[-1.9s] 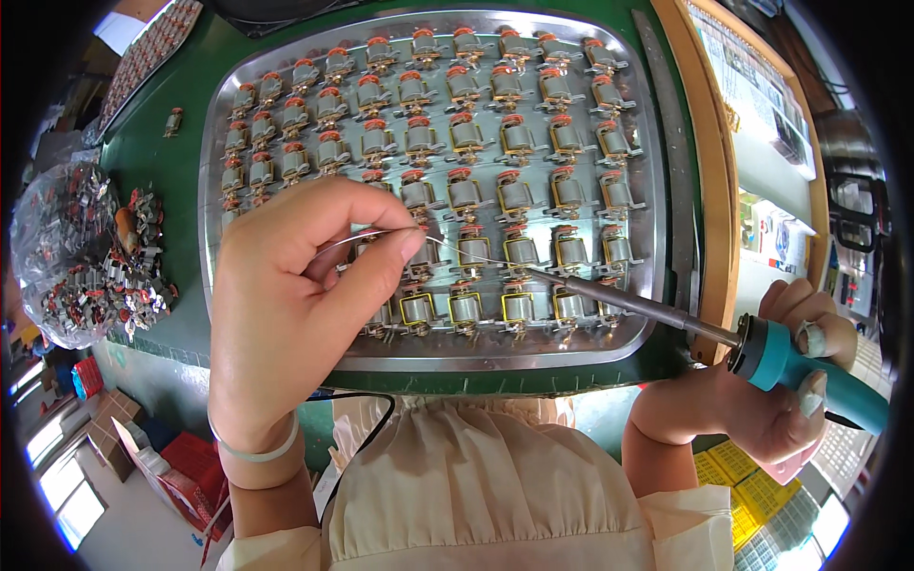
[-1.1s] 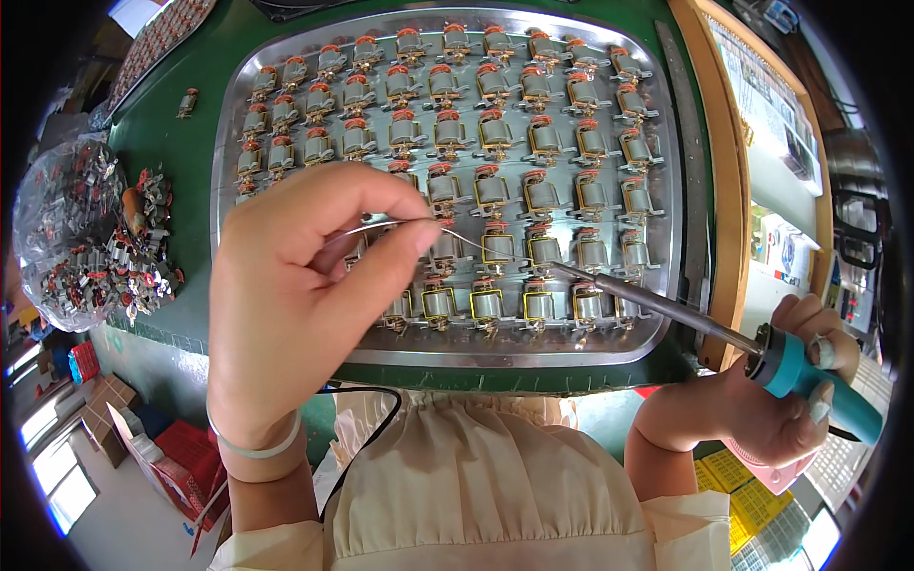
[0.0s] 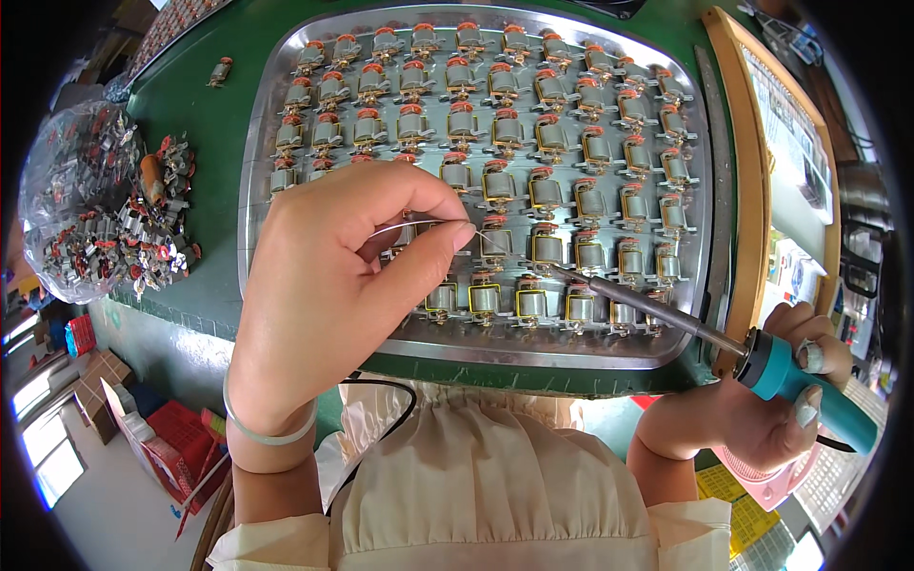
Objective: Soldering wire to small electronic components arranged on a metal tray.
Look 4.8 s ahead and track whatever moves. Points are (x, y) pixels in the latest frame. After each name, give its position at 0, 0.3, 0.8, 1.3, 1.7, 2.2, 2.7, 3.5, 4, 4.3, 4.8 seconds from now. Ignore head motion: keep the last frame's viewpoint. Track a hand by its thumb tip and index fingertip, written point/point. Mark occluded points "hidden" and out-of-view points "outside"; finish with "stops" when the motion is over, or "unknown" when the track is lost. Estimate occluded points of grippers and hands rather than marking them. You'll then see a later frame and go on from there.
teal-handled soldering iron: (728, 345) (727, 345) (705, 345) (701, 333) (700, 331) (675, 335) (657, 324) (669, 328) (664, 326) (659, 322) (677, 331)
thin silver solder wire: (466, 224) (462, 225) (403, 227) (408, 224) (400, 224) (344, 233) (346, 228) stops
left hand: (448, 234)/(443, 225) (444, 234)/(438, 220) (378, 238)/(368, 225) (391, 236)/(384, 223) (384, 236)/(376, 223) (325, 244)/(317, 233) (331, 239)/(324, 228) (334, 241)/(325, 230) (339, 242)/(331, 231) stops

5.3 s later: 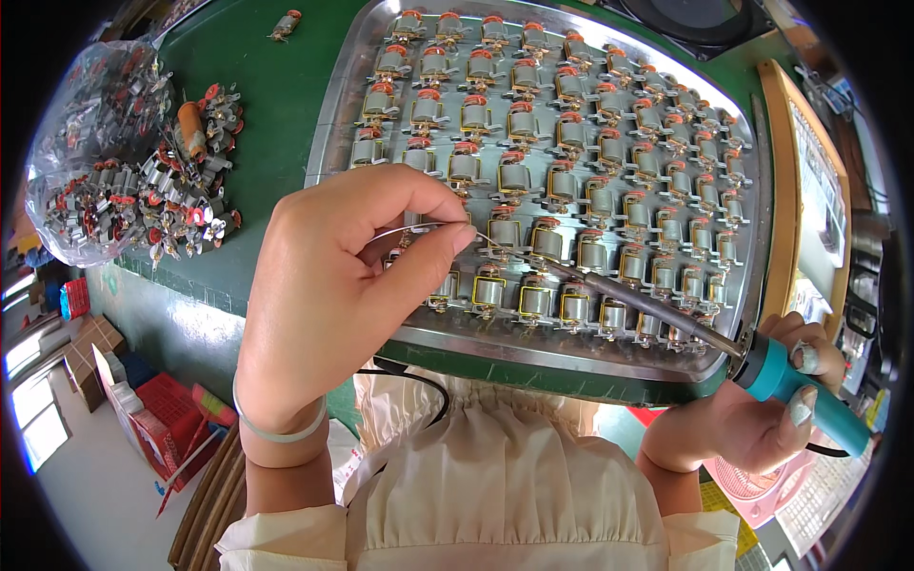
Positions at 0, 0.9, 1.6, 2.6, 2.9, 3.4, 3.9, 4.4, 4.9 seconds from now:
teal-handled soldering iron: (724, 344) (714, 336) (720, 338) (674, 325) (682, 346) (639, 315) (631, 306) (598, 307) (577, 296)
thin silver solder wire: (467, 226) (417, 215) (395, 204) (372, 217) (325, 209) (326, 212) (328, 212) (293, 209) (298, 211)
left hand: (450, 235)/(445, 221) (404, 227)/(399, 214) (382, 216)/(372, 207) (362, 225)/(353, 217) (308, 228)/(301, 216) (319, 221)/(310, 214) (320, 225)/(311, 214) (280, 228)/(272, 218) (285, 228)/(280, 218)
right hand: (809, 401)/(805, 350) (806, 404)/(802, 346) (813, 410)/(810, 346) (790, 391)/(778, 325) (791, 431)/(789, 353) (765, 391)/(756, 314) (758, 379)/(746, 305) (725, 398)/(735, 299) (706, 384)/(718, 292)

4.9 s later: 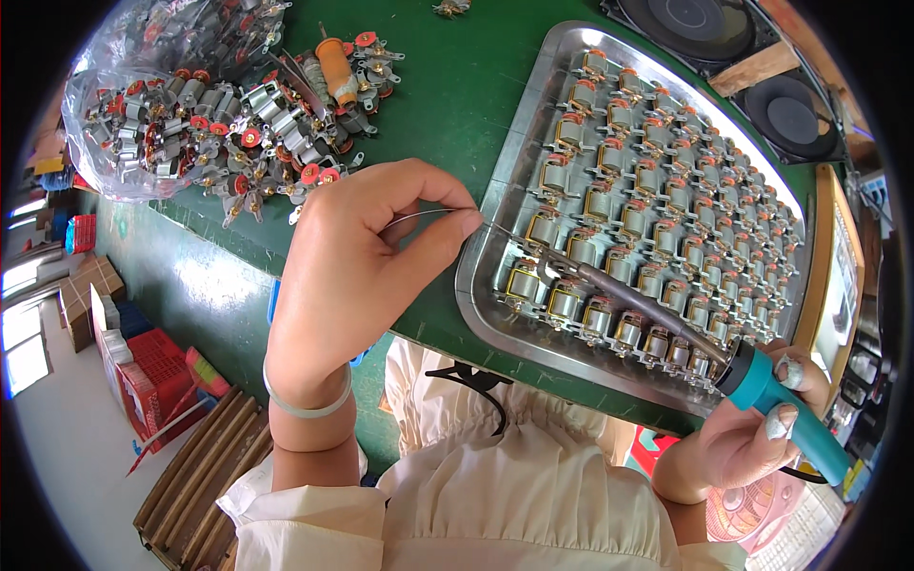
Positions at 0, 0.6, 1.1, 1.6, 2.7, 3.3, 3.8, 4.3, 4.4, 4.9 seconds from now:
teal-handled soldering iron: (713, 351) (737, 363) (757, 372) (760, 374) (734, 365) (742, 372) (782, 381) (805, 384) (811, 392) (822, 399)
thin silver solder wire: (474, 213) (472, 214) (524, 232) (518, 229) (524, 234) (520, 224) (352, 261) (278, 310) (328, 329) (787, 322)
left hand: (453, 226)/(448, 213) (455, 220)/(449, 210) (514, 244)/(509, 230) (499, 245)/(490, 229) (511, 247)/(505, 234) (496, 237)/(496, 224) (314, 274)/(304, 282) (252, 354)/(251, 356) (266, 384)/(261, 389) (771, 313)/(778, 308)
right hand: (791, 414)/(791, 361) (808, 434)/(811, 372) (819, 436)/(823, 383) (816, 440)/(824, 387) (803, 419)/(799, 375) (807, 432)/(807, 382) (827, 458)/(836, 412) (826, 463)/(836, 429) (828, 463)/(836, 432) (842, 450)/(845, 430)

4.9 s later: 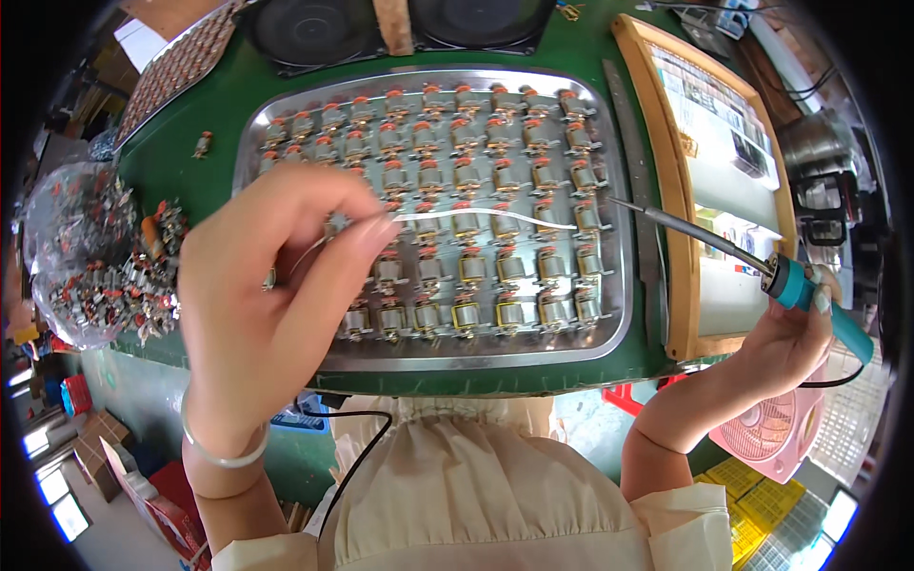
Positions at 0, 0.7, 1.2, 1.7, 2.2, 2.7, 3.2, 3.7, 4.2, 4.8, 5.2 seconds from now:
teal-handled soldering iron: (753, 261) (741, 282) (736, 279) (735, 277) (735, 280) (734, 297) (709, 282) (715, 285) (682, 286) stops
thin silver solder wire: (428, 216) (511, 180) (516, 182) (518, 185) (520, 187) (462, 193) (463, 193) (458, 191) (414, 206) stops
left hand: (361, 231)/(355, 221) (490, 177)/(486, 174) (503, 181)/(495, 179) unknown
right hand: (823, 304)/(815, 278) (809, 298)/(798, 274) (803, 290)/(794, 268) (803, 290)/(794, 268) (802, 292)/(793, 270) (812, 323)/(803, 284) (788, 300)/(778, 272) (795, 304)/(783, 273) (776, 306)/(760, 272) (771, 296)/(755, 268) (770, 302)/(758, 269)

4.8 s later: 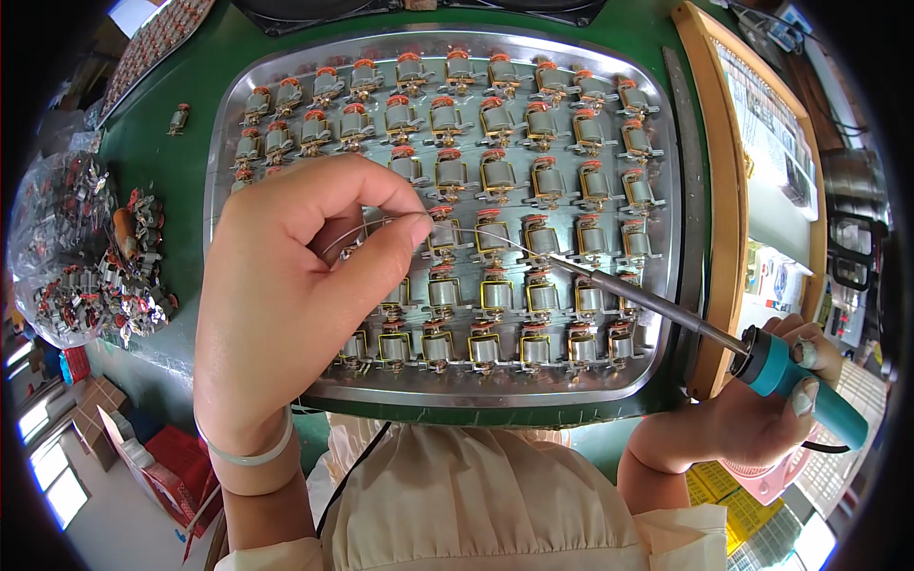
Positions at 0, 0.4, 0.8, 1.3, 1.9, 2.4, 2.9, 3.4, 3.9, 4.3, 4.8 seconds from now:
teal-handled soldering iron: (728, 341) (730, 343) (712, 355) (695, 336) (698, 339) (677, 349) (671, 337) (679, 335) (716, 343) (703, 350) (625, 341)
thin silver solder wire: (434, 224) (428, 224) (364, 229) (372, 229) (380, 234) (321, 239) (332, 241) (325, 232) (375, 241) (329, 239) (285, 227)
left hand: (404, 227)/(393, 223) (398, 232)/(386, 224) (336, 236)/(326, 227) (348, 235)/(339, 229) (355, 239)/(346, 232) (296, 248)/(288, 241) (313, 247)/(303, 241) (302, 242)/(291, 235) (354, 244)/(342, 237) (299, 249)/(289, 239) (262, 239)/(255, 229)
right hand: (812, 388)/(803, 346) (809, 394)/(805, 349) (795, 424)/(796, 366) (800, 391)/(788, 339) (794, 395)/(785, 343) (782, 421)/(776, 357) (776, 402)/(766, 343) (781, 401)/(776, 340) (796, 407)/(796, 355) (789, 414)/(788, 363) (746, 432)/(750, 354)

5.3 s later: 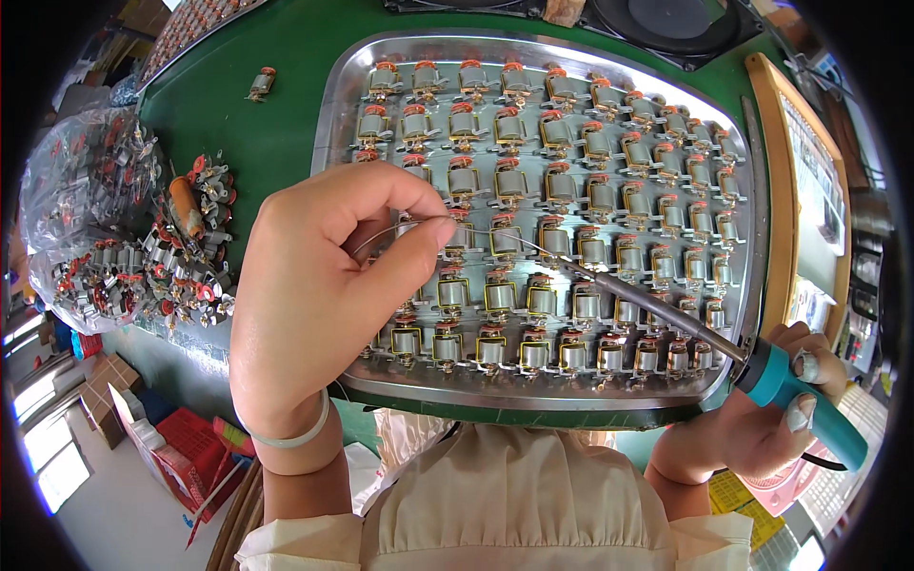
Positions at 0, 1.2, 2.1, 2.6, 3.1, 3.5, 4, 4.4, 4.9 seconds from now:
teal-handled soldering iron: (727, 348) (711, 352) (714, 353) (716, 348) (707, 343) (712, 345) (718, 355) (712, 355) (707, 349)
thin silver solder wire: (457, 226) (403, 230) (382, 225) (372, 236) (395, 236) (392, 234) (379, 239) (407, 246) (410, 242)
left hand: (437, 232)/(427, 219) (376, 242)/(368, 227) (359, 233)/(350, 225) (352, 244)/(342, 231) (375, 245)/(364, 234) (372, 243)/(360, 231) (359, 247)/(348, 236) (385, 253)/(373, 241) (385, 248)/(374, 240)
right hand: (807, 407)/(806, 357) (798, 430)/(798, 367) (798, 426)/(798, 362) (806, 419)/(806, 354) (797, 411)/(796, 350) (801, 416)/(803, 353) (799, 426)/(805, 366) (799, 423)/(802, 361) (800, 412)/(797, 351)

